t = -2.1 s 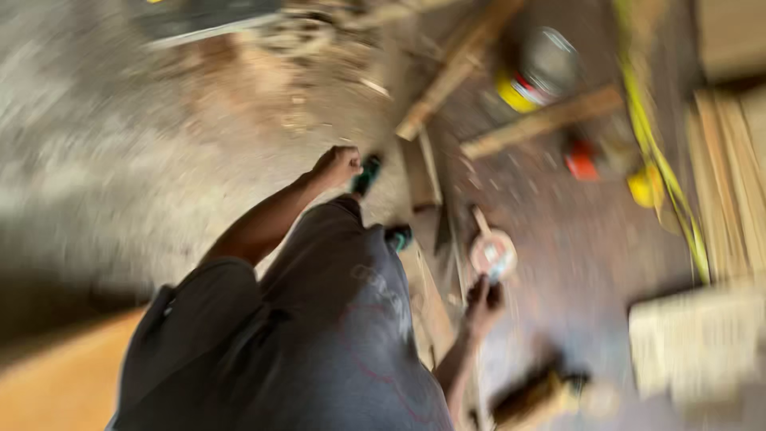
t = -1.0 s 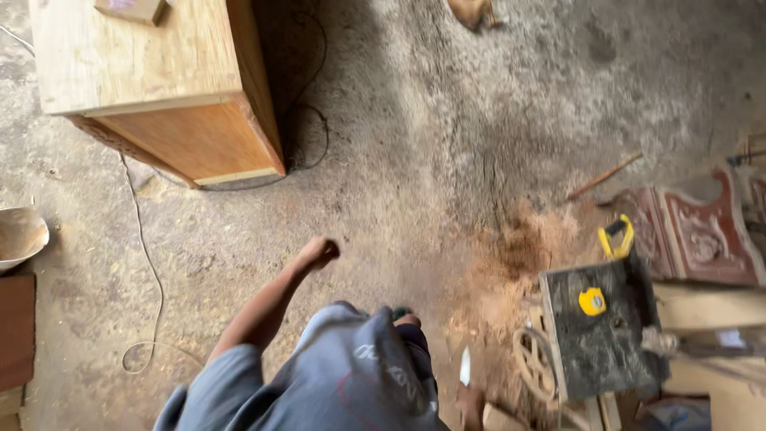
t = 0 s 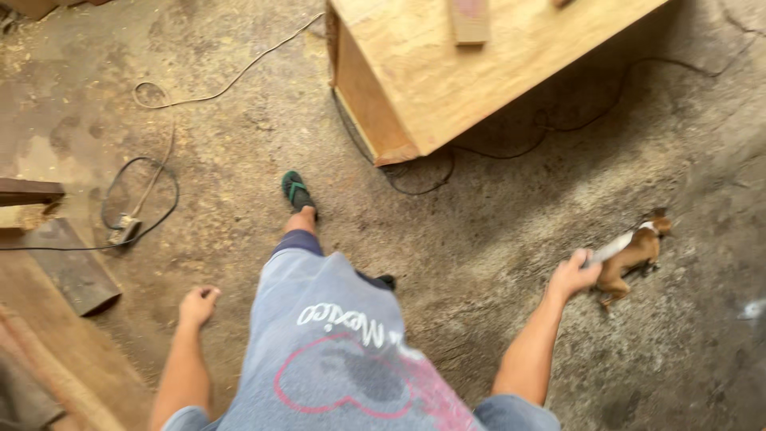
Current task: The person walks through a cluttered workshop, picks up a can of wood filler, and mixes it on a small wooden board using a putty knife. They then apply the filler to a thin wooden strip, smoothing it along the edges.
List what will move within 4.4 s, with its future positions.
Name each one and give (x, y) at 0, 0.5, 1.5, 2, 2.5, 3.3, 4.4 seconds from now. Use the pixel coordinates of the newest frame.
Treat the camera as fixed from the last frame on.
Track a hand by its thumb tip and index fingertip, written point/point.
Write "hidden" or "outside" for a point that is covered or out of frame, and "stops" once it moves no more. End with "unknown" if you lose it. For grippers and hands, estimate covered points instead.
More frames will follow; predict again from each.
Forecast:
putty knife with dark handle: (602, 254) (338, 26) outside outside outside outside outside
left hand: (223, 280)/(217, 280) (140, 131)/(137, 133) outside outside outside outside outside
right hand: (590, 241)/(595, 240) (333, 32)/(341, 37) outside outside outside outside outside

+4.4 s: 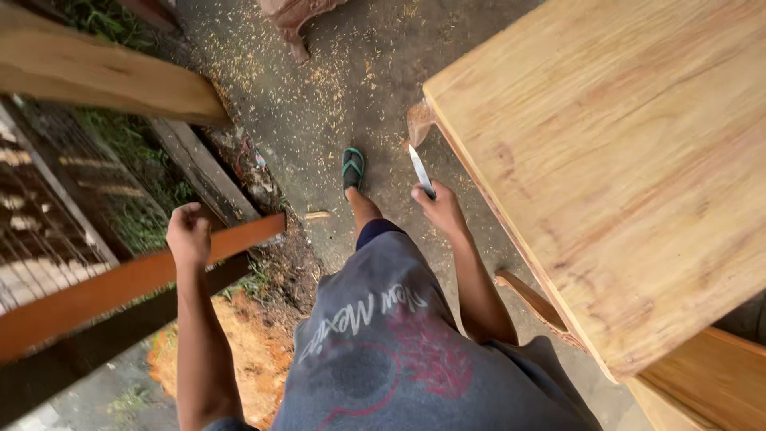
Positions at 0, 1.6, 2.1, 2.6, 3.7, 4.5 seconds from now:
putty knife with dark handle: (421, 174) outside outside outside (205, 203) outside
blue-labelled filler can: hidden hidden hidden hidden (405, 210) outside
round metal can lid: hidden hidden hidden hidden (410, 209) outside
left hand: (202, 221)/(197, 210) outside outside outside (379, 197)/(441, 228) outside
right hand: (414, 193)/(415, 194) outside outside outside (219, 195)/(211, 185) outside

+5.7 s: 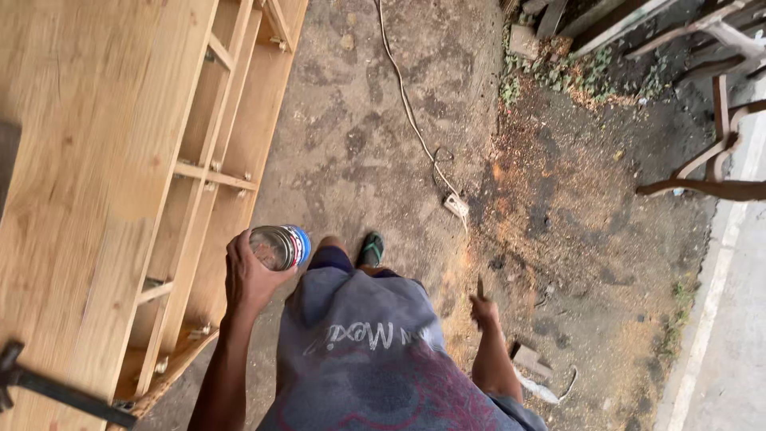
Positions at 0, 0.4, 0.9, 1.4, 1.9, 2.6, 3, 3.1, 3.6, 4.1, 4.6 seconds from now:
putty knife with dark handle: (480, 290) (485, 61) outside outside outside outside outside outside outside hidden hidden
blue-labelled filler can: (283, 247) (281, 47) outside outside outside outside outside outside outside outside outside
round metal can lid: (269, 248) (270, 46) outside outside outside outside outside outside outside outside outside
left hand: (293, 266)/(248, 227) (296, 69)/(249, 31) outside outside outside outside outside outside outside outside outside
right hand: (465, 286)/(467, 298) (475, 72)/(480, 81) outside outside outside outside outside outside outside outside outside

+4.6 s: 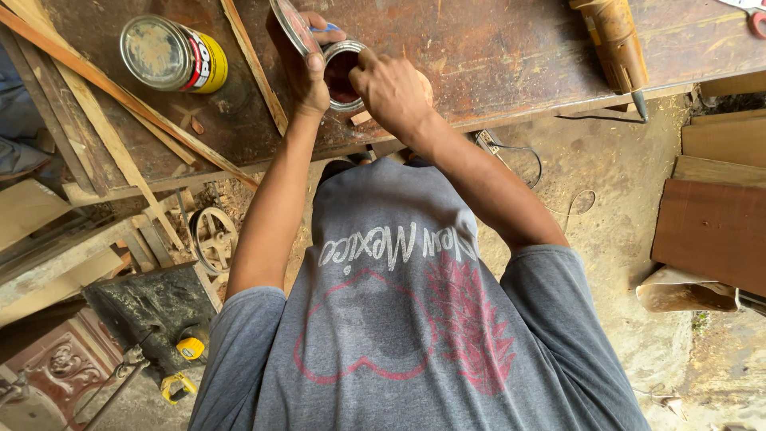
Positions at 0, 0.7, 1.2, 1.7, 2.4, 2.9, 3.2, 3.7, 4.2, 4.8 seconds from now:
putty knife with dark handle: hidden hidden (380, 72) (388, 76) (420, 109) (429, 111) (444, 102) (369, 86) (392, 84) (419, 82)
blue-labelled filler can: (343, 77) (351, 65) (336, 52) (332, 57) (310, 75) (310, 75) (310, 75) (360, 78) (360, 87) (339, 65)
round metal can lid: (293, 25) (294, 30) (252, 12) (261, 28) (365, 127) (364, 130) (254, 90) (330, 48) (336, 46) (280, 22)
left hand: (314, 64)/(292, 1) (321, 65)/(277, 5) (278, 25)/(261, 6) (280, 29)/(248, 13) (387, 160)/(346, 100) (391, 160)/(348, 99) (281, 113)/(244, 76) (341, 75)/(314, 22) (354, 87)/(312, 11) (297, 52)/(263, 3)
right hand: (359, 78)/(366, 82) (350, 86)/(347, 75) (393, 92)/(397, 77) (408, 99)/(401, 82) (440, 125)/(430, 113) (454, 132)/(433, 114) (463, 123)/(454, 99) (395, 95)/(380, 82) (370, 84)/(372, 81) (443, 100)/(435, 83)

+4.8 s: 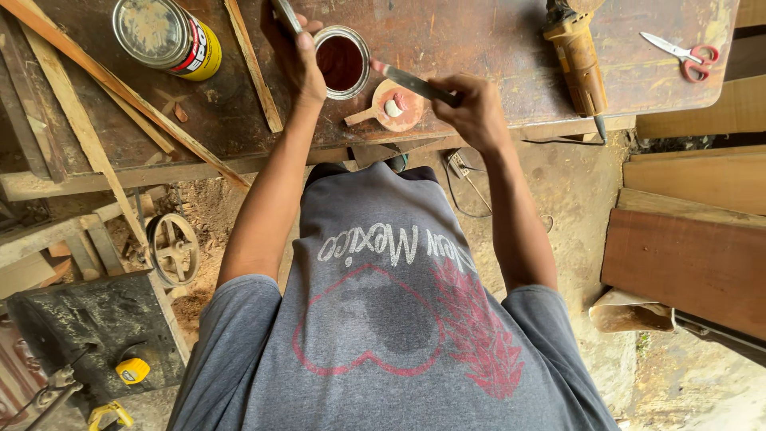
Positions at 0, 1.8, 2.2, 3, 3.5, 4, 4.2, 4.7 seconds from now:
putty knife with dark handle: (416, 85) (453, 130) (427, 129) (398, 127) (379, 138) (372, 124) (379, 117) (371, 125)
blue-labelled filler can: (340, 63) (361, 39) hidden hidden hidden hidden hidden hidden
round wooden mixing board with handle: (397, 104) (397, 104) (391, 106) (365, 122) (367, 124) (369, 116) stops
left hand: (302, 44)/outside (374, 52)/(360, 23) (357, 128)/(358, 114) (340, 121)/(340, 110) (343, 124)/(342, 115) (340, 117)/(341, 109) (340, 116)/(338, 112) (343, 120)/(336, 119)
right hand: (438, 103)/(431, 87) (468, 145)/(465, 135) (441, 141)/(443, 137) (400, 133)/(403, 132) (389, 146)/(390, 145) (389, 131)/(389, 133) stops

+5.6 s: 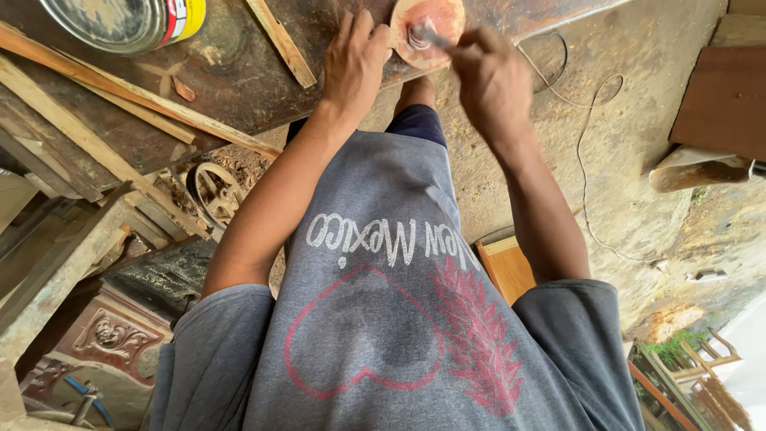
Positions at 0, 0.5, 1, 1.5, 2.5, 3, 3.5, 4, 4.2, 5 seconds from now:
putty knife with dark handle: (437, 41) (431, 52) (437, 50) (446, 51) (458, 37) (454, 36) (441, 40) (433, 50) (460, 41) (439, 75)
right hand: (465, 50)/(460, 56) (464, 53)/(460, 61) (463, 50)/(459, 57) (467, 52)/(459, 50) (464, 45)/(460, 52) (469, 56)/(458, 58) (464, 50)/(459, 53) (464, 53)/(458, 56) (473, 61)/(469, 57) (453, 85)/(453, 75)

